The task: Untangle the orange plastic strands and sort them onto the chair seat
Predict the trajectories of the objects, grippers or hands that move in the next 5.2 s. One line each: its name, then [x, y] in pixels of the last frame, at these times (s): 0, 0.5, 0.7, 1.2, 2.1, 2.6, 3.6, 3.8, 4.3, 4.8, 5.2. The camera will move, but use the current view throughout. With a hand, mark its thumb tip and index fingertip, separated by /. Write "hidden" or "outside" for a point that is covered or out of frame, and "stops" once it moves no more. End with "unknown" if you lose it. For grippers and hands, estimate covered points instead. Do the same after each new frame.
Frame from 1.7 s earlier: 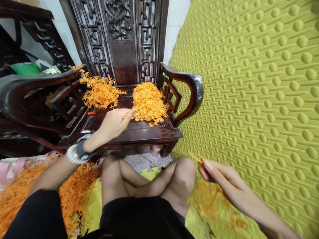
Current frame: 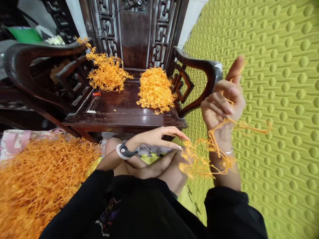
orange plastic branched strand: [209, 146] [181, 148] [170, 147] [153, 161] [147, 190] [209, 156] [191, 136] [186, 145] [200, 170] [202, 145] [203, 128]
left hand: [181, 150]/[189, 143] [175, 145]/[176, 138] [164, 141]/[168, 136] [157, 145]/[157, 141] [151, 170]/[134, 183] [126, 87]/[118, 104] [182, 127]/[178, 133] [170, 124]/[161, 136] [133, 103]/[128, 121] [160, 92]/[162, 90] [172, 83]/[170, 70]
right hand: [243, 81]/[203, 78] [194, 125]/[183, 130] [215, 133]/[208, 128] [164, 151]/[163, 133] [184, 192]/[190, 200] [218, 159]/[220, 171] [192, 132]/[194, 143] [189, 145]/[189, 155] [208, 175]/[202, 180] unknown

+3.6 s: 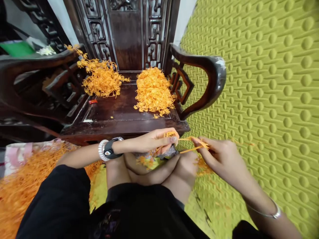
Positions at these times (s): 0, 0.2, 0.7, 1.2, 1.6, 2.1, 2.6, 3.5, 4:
orange plastic branched strand: [192, 147] [186, 160] [204, 189] [205, 158] [205, 136] [177, 134] [164, 143] [180, 143] [177, 138]
left hand: [180, 138]/[176, 144] [165, 137]/[157, 149] [122, 114]/[119, 134] [155, 95]/[158, 93] [168, 86]/[165, 71] [158, 120]/[170, 125] [155, 95]/[157, 106] [159, 76]/[165, 78] [174, 95]/[178, 95]
right hand: [193, 142]/[196, 154] [189, 159]/[190, 169] [213, 198]/[208, 200] unknown

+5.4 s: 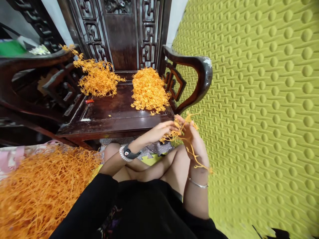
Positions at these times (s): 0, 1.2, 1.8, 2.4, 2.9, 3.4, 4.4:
orange plastic branched strand: [183, 134] [212, 162] [183, 149] [205, 146] [196, 152] [205, 143] [237, 167]
left hand: [171, 131]/[180, 128] [117, 136]/[127, 129] [172, 143]/[171, 134] [147, 144]/[157, 137] [179, 147]/[177, 155] [150, 131]/[155, 127] [167, 155]/[170, 164]
right hand: [188, 121]/[175, 118] [230, 126]/[220, 140] [193, 127]/[182, 133] [231, 127]/[222, 129] [215, 128]/[206, 141] [248, 122]/[229, 133] [289, 135]/[258, 147]

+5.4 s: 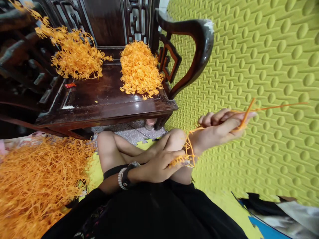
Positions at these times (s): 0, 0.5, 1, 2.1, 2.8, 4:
orange plastic branched strand: [214, 133] [211, 124] [186, 126] [187, 135] hidden hidden
left hand: [185, 161]/[183, 168] [147, 90]/[147, 95] [152, 66]/[149, 59] [162, 66]/[154, 53] [13, 207]/[27, 185] outside
right hand: [245, 110]/[228, 120] [215, 109]/[223, 112] [187, 114]/[191, 112] [186, 120]/[189, 118] [83, 170]/[82, 165] [70, 72]/[71, 72]

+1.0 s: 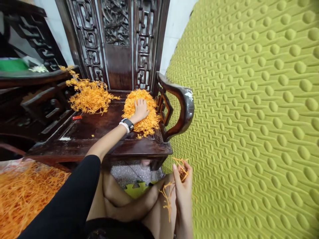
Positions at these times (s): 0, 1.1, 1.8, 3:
orange plastic branched strand: [174, 179] [173, 195] hidden hidden
left hand: [148, 110]/[146, 104] [155, 112]/[150, 100] outside outside
right hand: [175, 164]/[181, 161] [171, 175]/[177, 169] [32, 231]/[38, 220] [72, 112]/[74, 111]

